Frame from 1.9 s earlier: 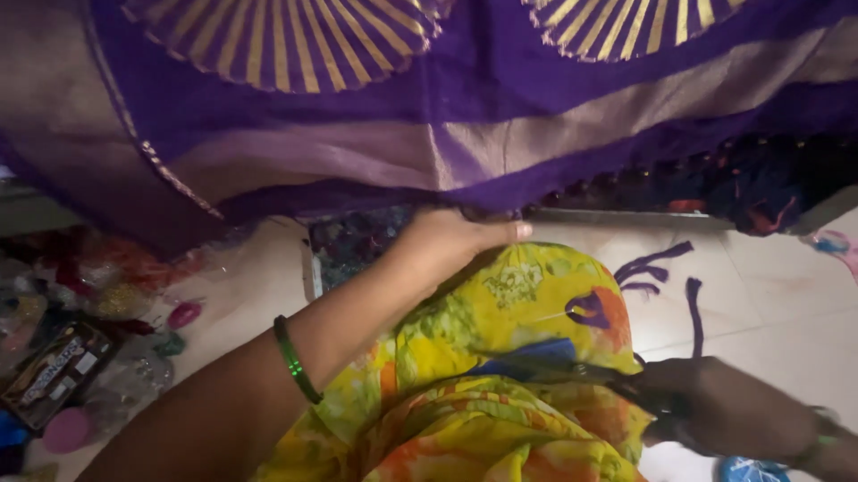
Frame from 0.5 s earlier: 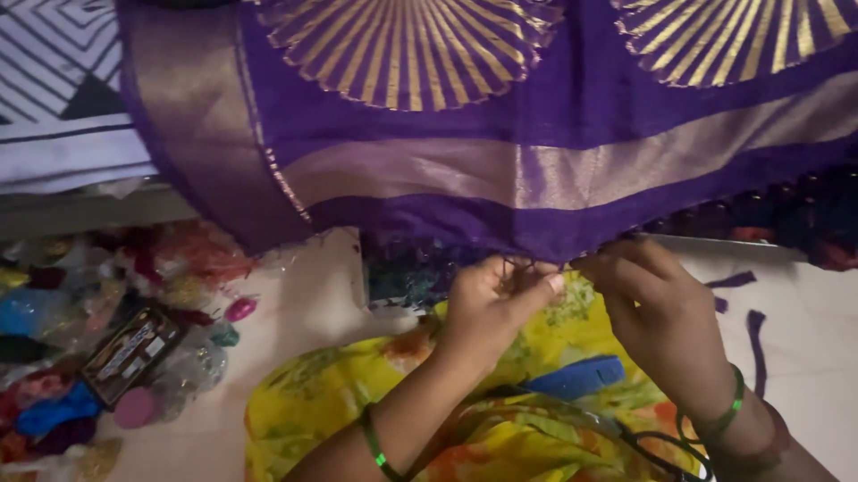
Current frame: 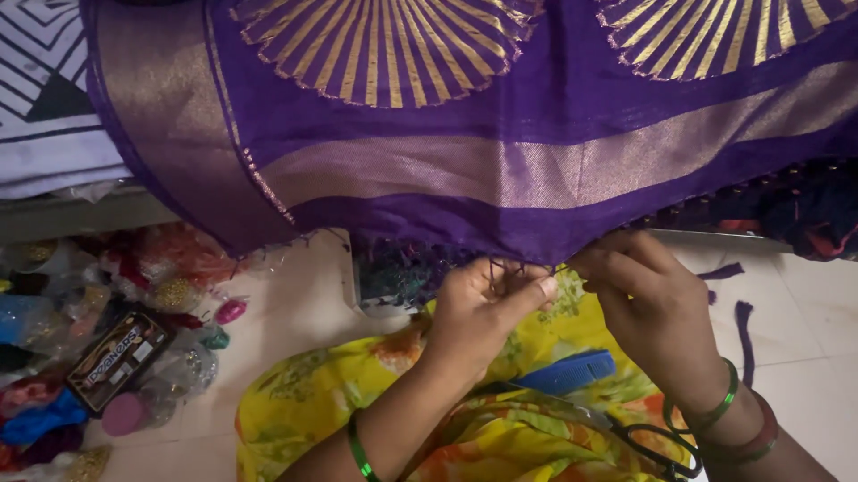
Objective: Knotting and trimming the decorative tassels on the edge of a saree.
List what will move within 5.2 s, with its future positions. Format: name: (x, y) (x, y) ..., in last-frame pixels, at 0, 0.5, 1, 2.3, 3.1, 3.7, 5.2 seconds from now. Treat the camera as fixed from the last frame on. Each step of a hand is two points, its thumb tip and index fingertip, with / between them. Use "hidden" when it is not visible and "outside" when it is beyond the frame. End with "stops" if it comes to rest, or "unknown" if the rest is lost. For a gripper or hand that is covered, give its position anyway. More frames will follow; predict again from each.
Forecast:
purple and gold saree: (469, 120) (467, 119) (471, 120) (466, 119) (454, 127) (456, 119) (497, 113)
purple thread tassel: hidden hidden (587, 273) (583, 249) (557, 304) (534, 283) (548, 281)
left hand: (547, 284)/(543, 280) (540, 285)/(531, 292) (568, 273)/(591, 274) (556, 260)/(570, 272) (537, 303)/(544, 283) (528, 281)/(544, 291) (537, 283)/(528, 271)
right hand: (595, 279)/(576, 258) (582, 278)/(580, 266) (609, 271)/(613, 258) (642, 218)/(658, 209) (615, 357)/(613, 333) (547, 270)/(539, 279) (562, 277)/(547, 296)

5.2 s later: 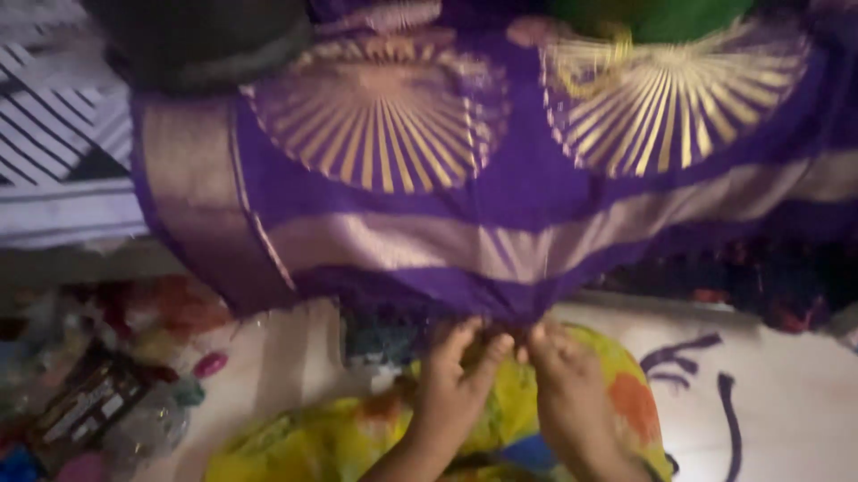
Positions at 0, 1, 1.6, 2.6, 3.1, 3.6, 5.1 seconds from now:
purple and gold saree: (469, 187) (453, 170) (465, 170) (444, 183) (445, 185) (451, 186) (463, 177)
purple thread tassel: (517, 337) (507, 343) hidden hidden hidden hidden (469, 319)
left hand: (508, 339)/(501, 328) (498, 346)/(507, 342) (503, 332)/(503, 332) (493, 320)/(505, 323) (498, 321)/(511, 322) (500, 341)/(500, 333) (474, 328)/(469, 319)
right hand: (534, 334)/(521, 352) (540, 349)/(536, 331) (597, 243)/(592, 240) (600, 379)/(583, 345) (501, 398)/(504, 341) (532, 315)/(528, 305) (470, 312)/(460, 302)

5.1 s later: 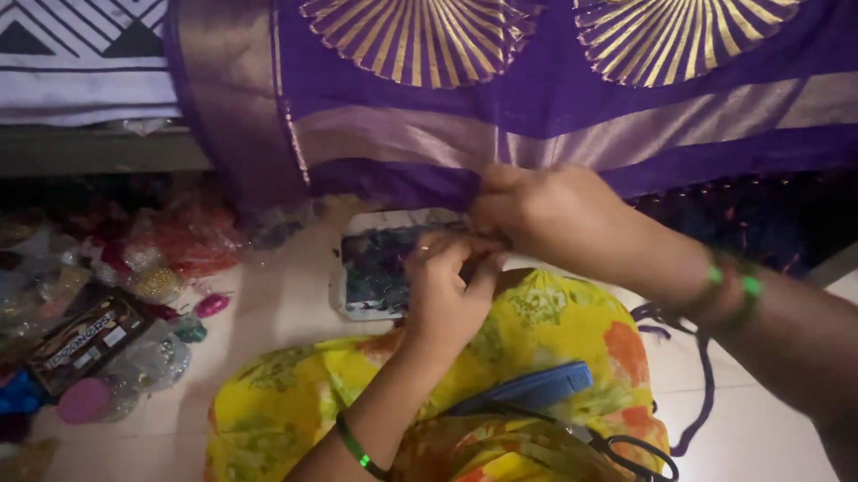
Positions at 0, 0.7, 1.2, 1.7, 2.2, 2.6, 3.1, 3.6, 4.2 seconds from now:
purple and gold saree: (503, 100) (495, 101) (491, 101) (487, 100) (482, 99) (475, 100) (480, 100) (478, 105) (463, 104)
purple thread tassel: (496, 249) (504, 249) (507, 252) (512, 250) (510, 245) (517, 247) (507, 248) (516, 255) (515, 258)
left hand: (501, 258)/(496, 249) (498, 259)/(494, 250) (508, 255)/(506, 251) (501, 247)/(492, 244) (503, 252)/(494, 247) (515, 260)/(511, 253) (505, 259)/(501, 255) (514, 267)/(514, 263) (526, 289)/(517, 273)
right hand: (500, 238)/(492, 227) (543, 273)/(521, 261) (522, 234)/(520, 220) (526, 244)/(516, 246) (521, 247)/(515, 247) (538, 261)/(533, 247) (526, 258)/(515, 232) (534, 260)/(530, 246) (531, 269)/(523, 270)

